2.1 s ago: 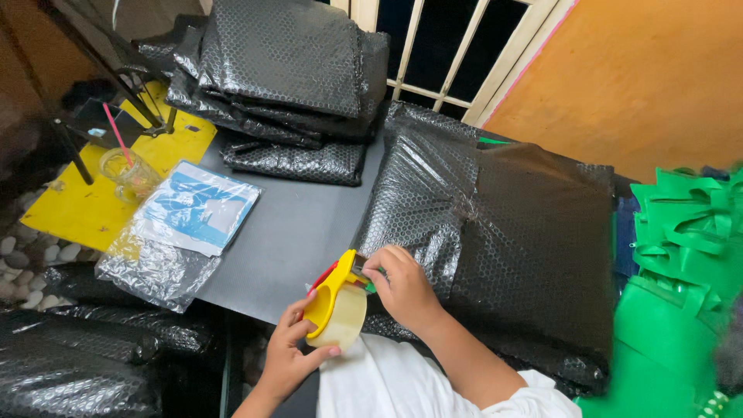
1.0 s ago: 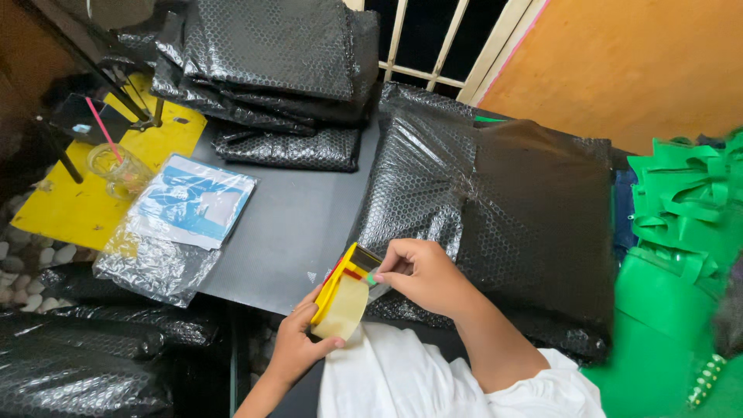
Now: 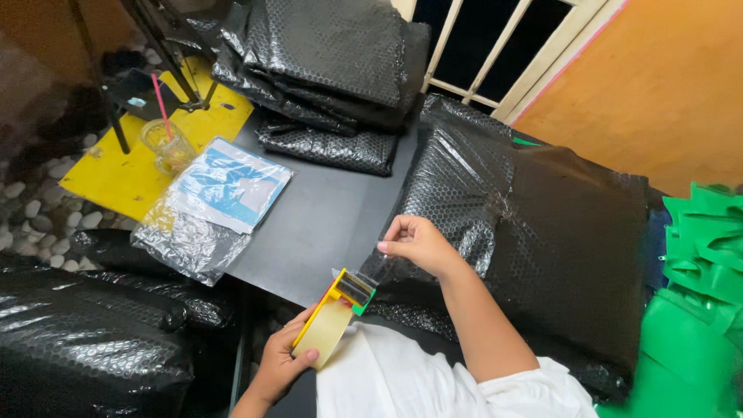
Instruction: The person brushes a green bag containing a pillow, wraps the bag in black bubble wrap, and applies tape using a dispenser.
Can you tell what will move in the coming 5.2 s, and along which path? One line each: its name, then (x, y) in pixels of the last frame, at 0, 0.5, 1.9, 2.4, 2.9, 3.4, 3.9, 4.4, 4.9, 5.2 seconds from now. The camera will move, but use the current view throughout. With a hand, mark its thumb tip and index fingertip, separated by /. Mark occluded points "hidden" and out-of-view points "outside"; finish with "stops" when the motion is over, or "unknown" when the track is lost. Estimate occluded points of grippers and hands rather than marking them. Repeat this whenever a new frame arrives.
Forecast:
yellow tape dispenser with clear tape roll: (332, 320) (304, 336) (238, 384) (232, 374) (257, 362) (308, 367) (325, 380) (331, 389) (333, 402) (330, 400)
strip of clear tape: (375, 266) (335, 276) (246, 287) (247, 285) (232, 283) stops
left hand: (319, 348)/(325, 329) (290, 377)/(304, 345) outside/(240, 399) (222, 407)/(232, 386) (252, 393)/(262, 385) (306, 396)/(310, 386) (327, 399)/(323, 393) (335, 414)/(313, 397) outside outside/(315, 404)
right hand: (379, 246)/(390, 243) (324, 252)/(335, 247) (247, 278)/(248, 273) (250, 276)/(265, 259) (242, 304)/(223, 305) (309, 323)/(295, 326) (339, 337)/(343, 341) (344, 367)/(334, 363) (347, 378)/(334, 362) (346, 351)/(334, 332)

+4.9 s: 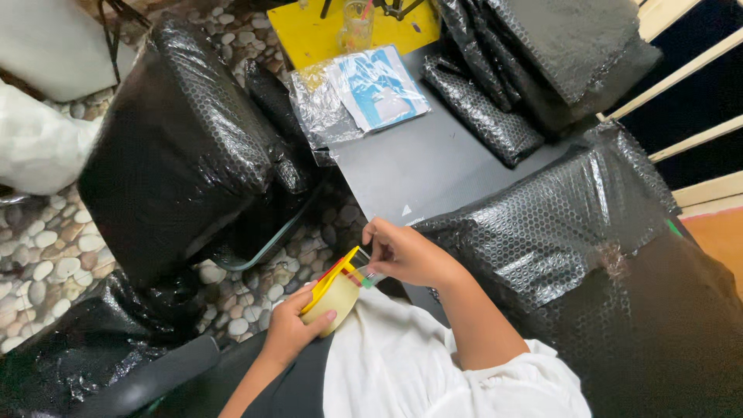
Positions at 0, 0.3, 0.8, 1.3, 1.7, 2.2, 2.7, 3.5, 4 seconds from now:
yellow tape dispenser with clear tape roll: (336, 293) (334, 291) (331, 287) (308, 279) (300, 285) (266, 286) (277, 287) (294, 278) (318, 289)
strip of clear tape: hidden (374, 262) (367, 246) (345, 232) (333, 247) (353, 193) (339, 177) stops
left hand: (334, 314)/(316, 314) (331, 310)/(320, 286) (323, 300)/(314, 282) (294, 295)/(296, 277) (281, 295)/(286, 277) (247, 301)/(254, 295) (261, 299)/(265, 293) (280, 292)/(283, 275) (307, 302)/(304, 301)
right hand: (368, 270)/(369, 248) (382, 249)/(385, 226) (377, 234)/(383, 212) (348, 220)/(352, 197) (338, 243)/(337, 230) (353, 193)/(361, 181) (344, 184)/(351, 162) (332, 201)/(322, 185) (344, 251)/(334, 248)

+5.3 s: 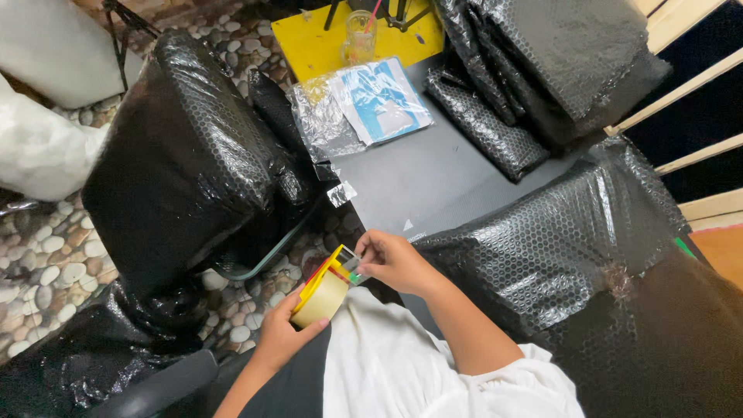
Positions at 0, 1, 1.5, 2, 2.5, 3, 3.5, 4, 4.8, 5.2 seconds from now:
yellow tape dispenser with clear tape roll: (325, 290) (324, 305) (289, 309) (292, 298) (297, 291) (309, 290) (321, 294) (324, 284) (321, 291) (319, 305)
strip of clear tape: hidden (367, 262) (355, 244) (349, 208) (351, 217) stops
left hand: (326, 321)/(309, 290) (305, 320)/(309, 299) (271, 325)/(276, 312) (274, 309)/(279, 294) (278, 301)/(284, 284) (291, 300)/(297, 295) (307, 301)/(309, 292) (322, 292)/(310, 295) (305, 309)/(312, 282) (303, 329)/(306, 300)
right hand: (360, 269)/(360, 257) (367, 252)/(369, 237) (367, 231)/(375, 224) (356, 214)/(360, 198) (354, 215)/(377, 196) (338, 241)/(318, 233) (348, 255)/(346, 257) (351, 269)/(356, 258) (373, 240)/(374, 215) (363, 259)/(359, 242)

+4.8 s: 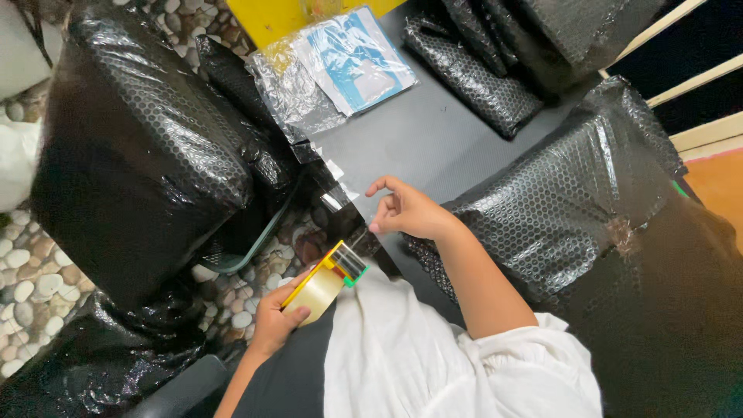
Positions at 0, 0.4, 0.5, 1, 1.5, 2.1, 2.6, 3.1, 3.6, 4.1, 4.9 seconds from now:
yellow tape dispenser with clear tape roll: (323, 284) (322, 296) (321, 300) (304, 303) (301, 304) (308, 299) (321, 295) (333, 290) (334, 283) (327, 288) (321, 293)
strip of clear tape: (363, 242) (357, 249) (354, 256) (353, 209) (356, 215) stops
strip of clear tape: hidden hidden hidden hidden hidden hidden hidden hidden hidden (369, 261) (355, 253)
left hand: (309, 307)/(312, 275) (310, 324)/(307, 292) (308, 325)/(306, 293) (292, 325)/(288, 316) (290, 324)/(290, 308) (298, 319)/(295, 297) (311, 312)/(310, 303) (329, 299)/(316, 282) (331, 312)/(320, 285) (317, 307)/(311, 294) (303, 321)/(306, 310)
right hand: (372, 228)/(369, 199) (361, 244)/(354, 225) (356, 254)/(347, 238) (357, 219)/(356, 195) (358, 211)/(375, 193) (337, 251)/(320, 242) (352, 268)/(341, 260) (388, 270)/(380, 275) (370, 266)/(365, 246) (375, 255)/(376, 229) (358, 246)/(359, 231)

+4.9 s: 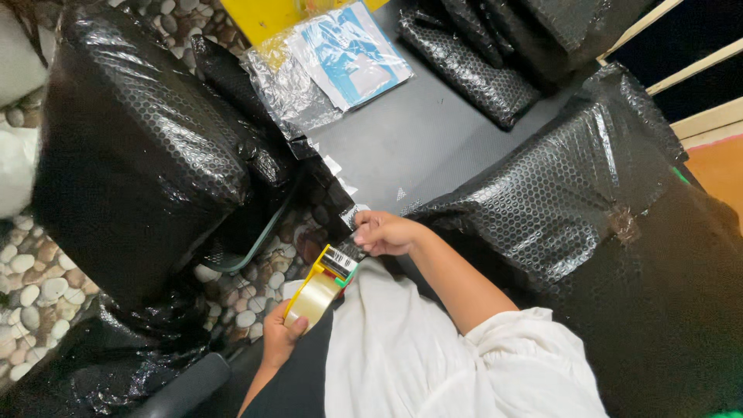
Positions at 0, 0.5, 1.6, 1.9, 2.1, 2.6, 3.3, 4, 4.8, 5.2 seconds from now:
yellow tape dispenser with clear tape roll: (322, 288) (279, 285) (307, 217) (338, 231) (360, 244) (396, 273) (381, 264) (342, 248) (320, 234) (320, 230)
strip of clear tape: (354, 247) (357, 215) (348, 137) stops
left hand: (304, 316)/(308, 305) (261, 307)/(281, 308) (290, 219)/(297, 208) (321, 239)/(330, 222) (343, 252)/(352, 232) (379, 281)/(378, 267) (368, 278)/(343, 267) (334, 262)/(308, 256) (299, 260)/(305, 226) (306, 244)/(315, 224)
right hand: (357, 241)/(358, 226) (366, 211)/(376, 199) (351, 137)/(369, 117) (381, 208)/(378, 192) (416, 245)/(417, 226) (485, 274)/(481, 257) (446, 261)/(439, 247) (399, 246)/(399, 253) (358, 224)/(360, 198) (354, 220)/(353, 196)

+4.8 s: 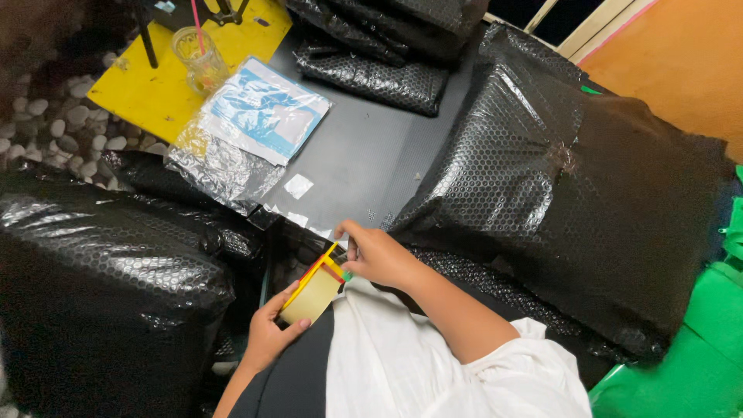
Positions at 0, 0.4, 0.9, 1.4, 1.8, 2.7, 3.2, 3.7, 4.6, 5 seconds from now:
yellow tape dispenser with clear tape roll: (316, 287) (314, 282) (299, 300) (301, 296) (302, 292) (303, 295) (283, 290) (275, 288) (267, 287) (275, 287)
strip of clear tape: hidden hidden (355, 257) (349, 249) (347, 246) (339, 256) (325, 247) (319, 242) (327, 247) (315, 212)
left hand: (309, 320)/(299, 285) (308, 302)/(307, 279) (279, 316)/(286, 292) (277, 316)/(291, 294) (281, 313)/(293, 287) (277, 317)/(289, 286) (260, 316)/(271, 289) (253, 312)/(261, 287) (246, 316)/(255, 287) (251, 315)/(264, 311)
right hand: (347, 267)/(338, 243) (343, 269)/(332, 249) (366, 239)/(372, 212) (356, 232)/(363, 209) (348, 237)/(351, 214) (341, 245)/(342, 231) (327, 234)/(333, 219) (325, 229)/(332, 213) (328, 235)/(337, 214) (315, 211)/(316, 182)

